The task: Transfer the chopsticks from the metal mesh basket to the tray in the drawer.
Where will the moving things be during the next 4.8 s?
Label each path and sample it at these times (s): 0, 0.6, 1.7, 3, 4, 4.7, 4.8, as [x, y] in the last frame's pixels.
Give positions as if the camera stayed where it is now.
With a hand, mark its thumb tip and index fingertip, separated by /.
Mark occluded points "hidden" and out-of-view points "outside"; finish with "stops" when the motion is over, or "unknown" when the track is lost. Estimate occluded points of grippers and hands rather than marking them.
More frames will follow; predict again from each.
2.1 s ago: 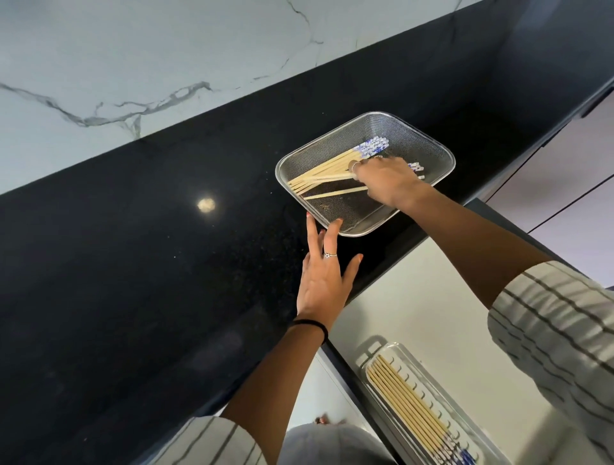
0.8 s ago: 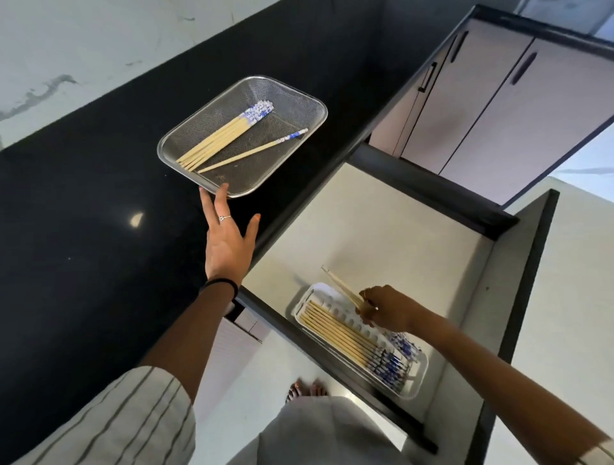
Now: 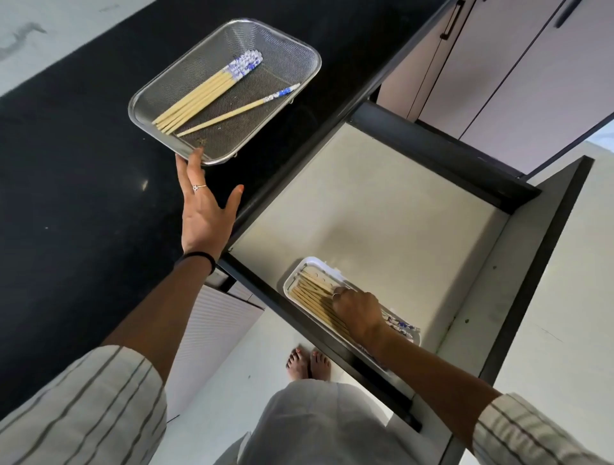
right hand: [342, 300]/[338, 293] [344, 301]/[342, 280] [363, 337]/[351, 316] [370, 344]/[347, 304] [358, 335]/[344, 296] [350, 333]/[341, 303] [351, 334]/[341, 308]

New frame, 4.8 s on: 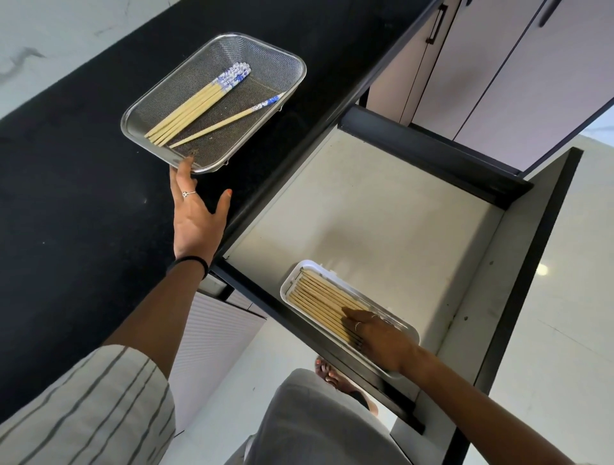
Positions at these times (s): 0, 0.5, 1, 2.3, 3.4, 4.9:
bunch of wooden chopsticks with blue-white ends: [200, 105] [200, 105] [200, 105] [200, 105] [197, 104] [199, 64]
right hand: [350, 337]/[339, 312] [353, 337]/[345, 307] [341, 332]/[331, 316] [342, 313]/[332, 301] [226, 120]/[206, 91] [225, 65]/[206, 64]

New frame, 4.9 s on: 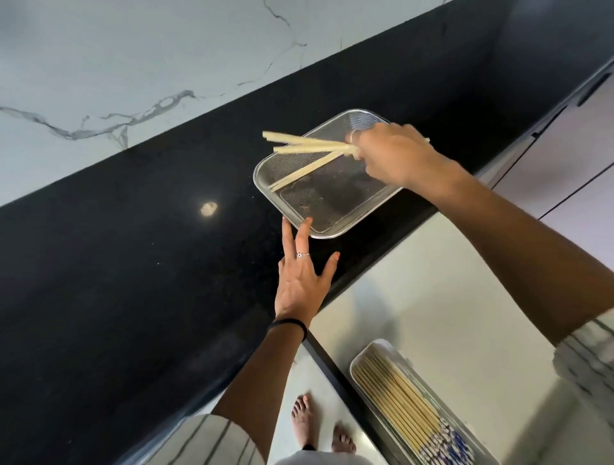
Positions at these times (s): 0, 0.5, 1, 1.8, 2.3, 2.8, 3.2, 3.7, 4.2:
bunch of wooden chopsticks with blue-white ends: [347, 148] [456, 311] [419, 416] [408, 412] hidden hidden hidden hidden hidden
right hand: [369, 152]/[350, 146] [450, 326]/[437, 325] [411, 425]/[411, 416] [406, 411]/[407, 409] [419, 416]/[411, 398] [417, 428]/[401, 400] [424, 452]/[397, 412] [417, 438]/[388, 407] [423, 441]/[391, 413]

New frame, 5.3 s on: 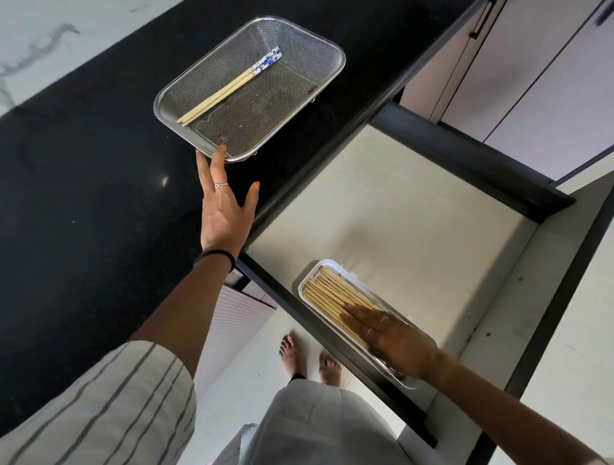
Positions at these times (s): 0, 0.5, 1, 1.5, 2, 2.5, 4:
right hand: [371, 340]/[345, 313] [351, 325]/[329, 303] [374, 347]/[348, 320] [366, 338]/[356, 300] [365, 341]/[362, 309] [360, 342]/[355, 307] [357, 339]/[358, 310]

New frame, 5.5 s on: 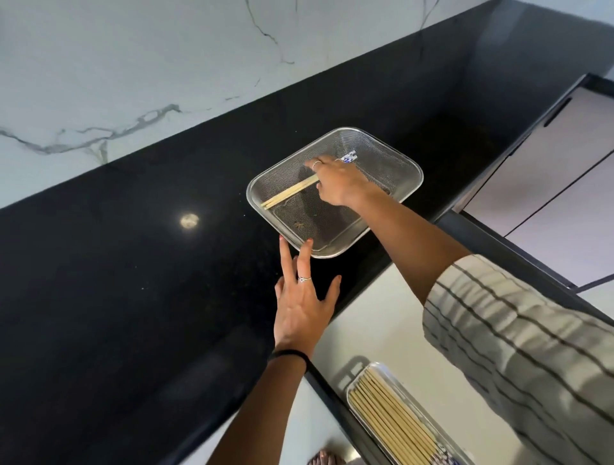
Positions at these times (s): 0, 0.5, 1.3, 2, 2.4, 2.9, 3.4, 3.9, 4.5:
few wooden chopsticks with blue-white ends: [310, 180] [318, 184] [447, 330] [414, 425] hidden hidden hidden hidden hidden
right hand: [324, 185]/[309, 159] [331, 185]/[314, 178] [436, 343]/[431, 340] [414, 438]/[407, 424] [412, 463]/[405, 407] [433, 461]/[407, 423] outside/[407, 429] outside outside

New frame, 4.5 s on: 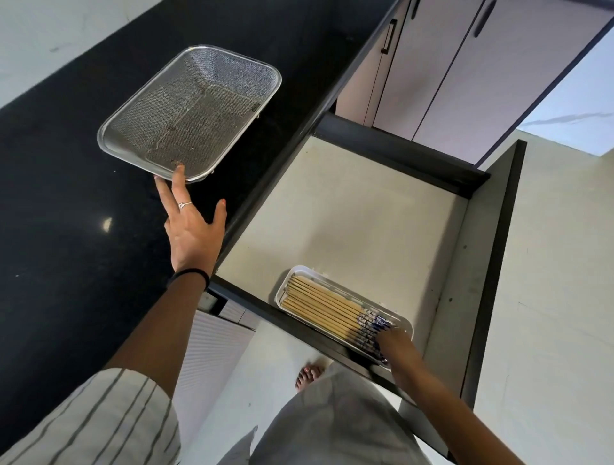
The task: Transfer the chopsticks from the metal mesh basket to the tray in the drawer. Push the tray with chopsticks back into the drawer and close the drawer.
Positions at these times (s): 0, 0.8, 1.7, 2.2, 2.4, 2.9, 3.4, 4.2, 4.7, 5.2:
kitchen drawer with black sides: [351, 247] [351, 247] [351, 247] [351, 247] [351, 247] [351, 247] [351, 247] [351, 247] [356, 238] [325, 223]
left hand: [223, 202]/[182, 166] [222, 200]/[180, 167] [219, 199]/[181, 166] [217, 200]/[180, 166] [217, 200]/[180, 166] [218, 199]/[180, 165] [217, 202]/[175, 169] [395, 277]/[351, 247] [476, 343]/[440, 299] [420, 305]/[380, 272]
right hand: [381, 341]/[365, 337] [378, 338]/[366, 339] [374, 343]/[380, 330] [375, 339]/[378, 328] [377, 342]/[377, 323] [354, 338]/[328, 323] [355, 336]/[337, 310] [427, 294]/[404, 291] [473, 335]/[443, 304] [412, 301]/[389, 272]

